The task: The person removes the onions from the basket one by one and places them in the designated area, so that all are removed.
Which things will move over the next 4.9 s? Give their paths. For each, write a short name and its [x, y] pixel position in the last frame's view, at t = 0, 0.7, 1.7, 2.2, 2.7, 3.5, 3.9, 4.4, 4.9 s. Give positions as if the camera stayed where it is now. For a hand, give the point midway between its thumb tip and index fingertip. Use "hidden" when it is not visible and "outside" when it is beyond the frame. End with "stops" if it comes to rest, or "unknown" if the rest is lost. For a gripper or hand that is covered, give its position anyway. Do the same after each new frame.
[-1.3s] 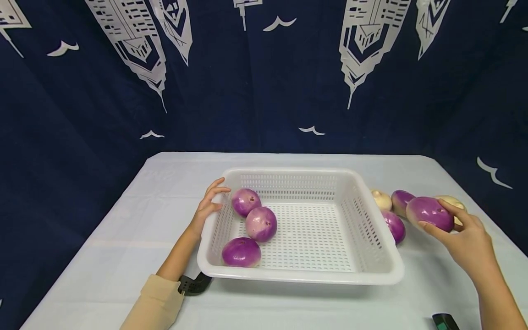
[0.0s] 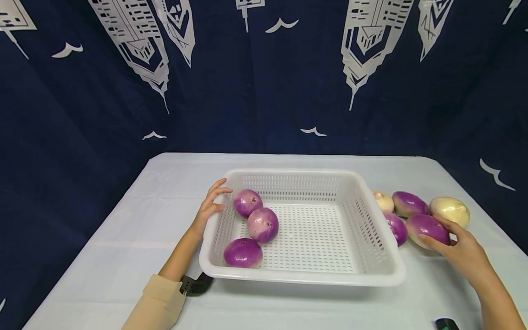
right hand: [436, 225] [441, 222] [451, 214] [447, 206] [404, 209] [328, 211] [297, 212] [269, 222] [254, 223]

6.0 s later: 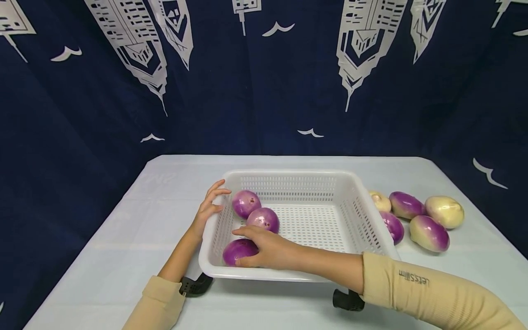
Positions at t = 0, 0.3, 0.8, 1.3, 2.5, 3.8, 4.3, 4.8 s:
deep purple oval onion: [242, 254] [242, 255] [243, 255] [243, 254] [245, 233] [278, 212] [307, 206] [348, 200]
right hand: [241, 248] [243, 253] [244, 254] [244, 256] [247, 234] [282, 214] [311, 211] [352, 205]

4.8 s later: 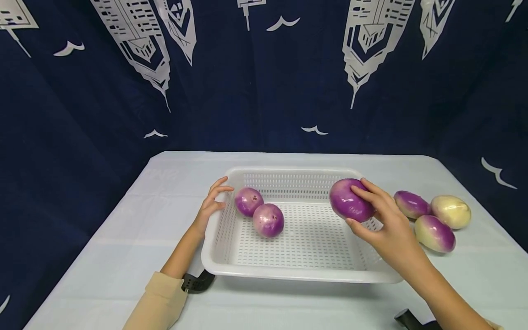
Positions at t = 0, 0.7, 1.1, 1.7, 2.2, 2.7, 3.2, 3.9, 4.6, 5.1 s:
deep purple oval onion: [352, 200] [427, 201] [458, 208] [478, 224] [486, 235] [474, 242] [473, 242] [470, 251] stops
right hand: [356, 205] [433, 200] [468, 205] [483, 218] [494, 230] [481, 235] [473, 231] [479, 217] [390, 211] [360, 193]

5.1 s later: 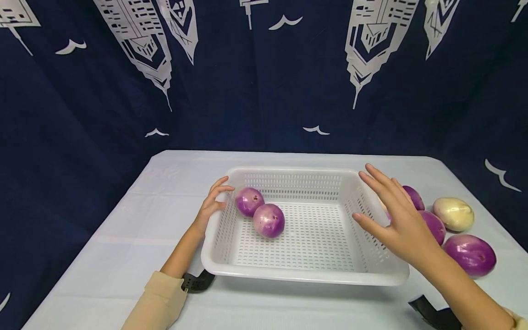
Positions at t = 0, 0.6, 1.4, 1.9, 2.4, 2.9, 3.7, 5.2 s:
round pink-purple onion: [269, 220] [269, 220] [269, 220] [269, 220] [269, 220] [268, 221] [267, 223] [283, 199]
right hand: [361, 195] [343, 181] [300, 178] [278, 201] [274, 214] [271, 226] [269, 228] [285, 207]

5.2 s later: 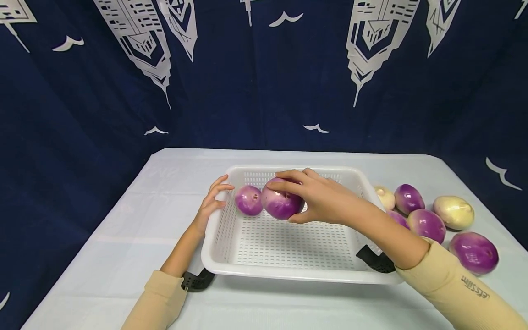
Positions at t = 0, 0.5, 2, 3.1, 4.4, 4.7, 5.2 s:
round pink-purple onion: [283, 198] [298, 188] [402, 214] [425, 252] [418, 260] stops
right hand: [285, 206] [302, 197] [399, 218] [426, 246] [421, 252] [431, 247] [431, 217]

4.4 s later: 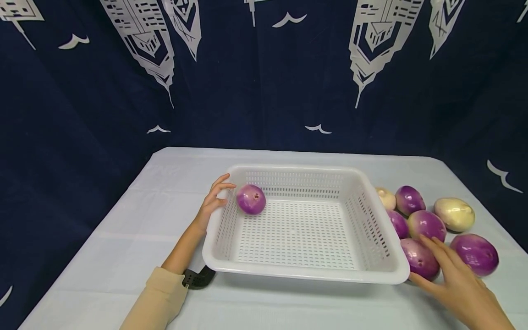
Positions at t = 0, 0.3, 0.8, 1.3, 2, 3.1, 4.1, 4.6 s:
right hand: [421, 253] [431, 248] [432, 218] [410, 195] [375, 174] [317, 166] [267, 173] [258, 184]

